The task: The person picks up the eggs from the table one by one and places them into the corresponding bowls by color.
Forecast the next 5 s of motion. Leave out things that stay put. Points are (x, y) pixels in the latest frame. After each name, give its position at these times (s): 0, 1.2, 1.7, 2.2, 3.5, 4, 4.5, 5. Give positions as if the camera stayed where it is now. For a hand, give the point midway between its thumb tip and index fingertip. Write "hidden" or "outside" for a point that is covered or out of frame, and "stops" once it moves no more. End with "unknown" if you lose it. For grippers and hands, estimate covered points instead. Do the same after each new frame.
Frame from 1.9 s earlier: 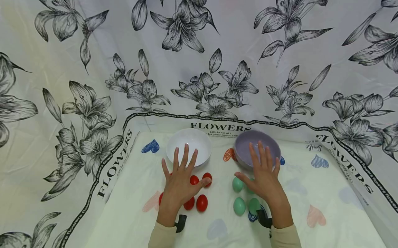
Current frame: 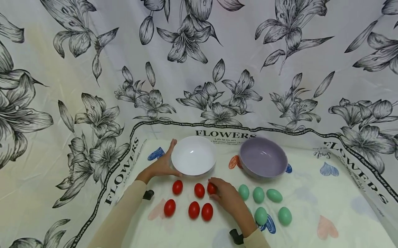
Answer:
red egg: (211, 188) (189, 152) (186, 155) (189, 156) (185, 162) stops
red egg: (207, 211) (207, 211) (207, 211) (207, 211) (207, 211) (207, 211) (210, 201) (205, 170)
right hand: (206, 189) (183, 154) (181, 157) (183, 154) (199, 211) (199, 214) (203, 203) (198, 173)

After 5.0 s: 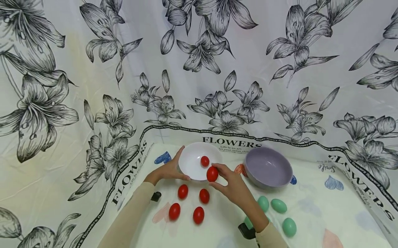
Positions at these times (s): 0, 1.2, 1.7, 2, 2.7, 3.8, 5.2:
red egg: (212, 174) (206, 160) (202, 161) (203, 160) stops
red egg: (198, 215) (198, 215) (198, 215) (198, 215) (198, 215) (199, 215) (203, 156)
right hand: (206, 177) (200, 161) (197, 162) (197, 161) (208, 160) (193, 216) (198, 160)

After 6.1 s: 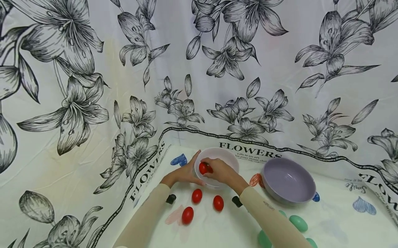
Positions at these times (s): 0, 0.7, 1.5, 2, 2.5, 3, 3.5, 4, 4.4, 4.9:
red egg: (218, 203) (218, 203) (218, 203) (218, 203) (218, 203) (218, 203) (219, 202) (219, 202) (219, 186) (215, 167)
right hand: (198, 170) (199, 171) (209, 157) (231, 155) (230, 185) (216, 203) (214, 205) (215, 204) (216, 189) (211, 170)

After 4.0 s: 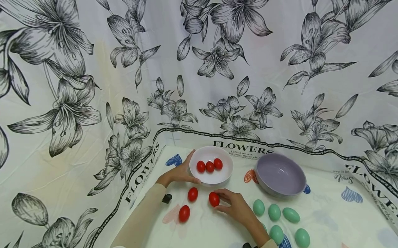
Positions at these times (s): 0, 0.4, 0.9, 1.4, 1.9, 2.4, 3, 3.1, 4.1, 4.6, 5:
red egg: (214, 199) (213, 183) (209, 164) (205, 175) (204, 175) (204, 176) (205, 176) (205, 176) (209, 175) stops
right hand: (210, 201) (210, 186) (205, 168) (200, 178) (198, 178) (198, 179) (200, 179) (201, 179) (203, 185) (184, 212) (181, 216)

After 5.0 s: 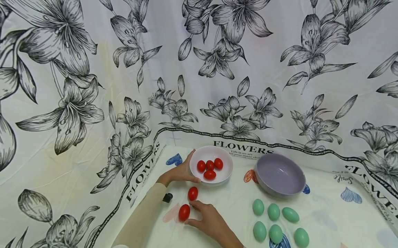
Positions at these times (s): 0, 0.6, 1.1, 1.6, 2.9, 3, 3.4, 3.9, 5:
red egg: (184, 212) (183, 212) (192, 203) (220, 170) (219, 172) stops
right hand: (181, 215) (179, 215) (187, 205) (216, 172) (216, 175) (216, 174) (216, 174) (215, 175) (203, 165)

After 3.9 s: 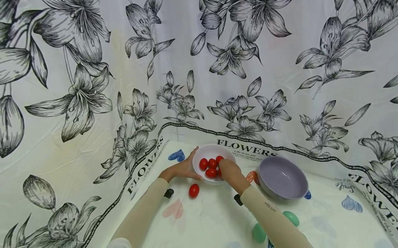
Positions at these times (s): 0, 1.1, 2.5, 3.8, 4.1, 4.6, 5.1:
red egg: (194, 190) (194, 190) (195, 191) (215, 157) (212, 156) stops
right hand: (218, 174) (208, 164) (189, 192) (209, 157) (206, 156) stops

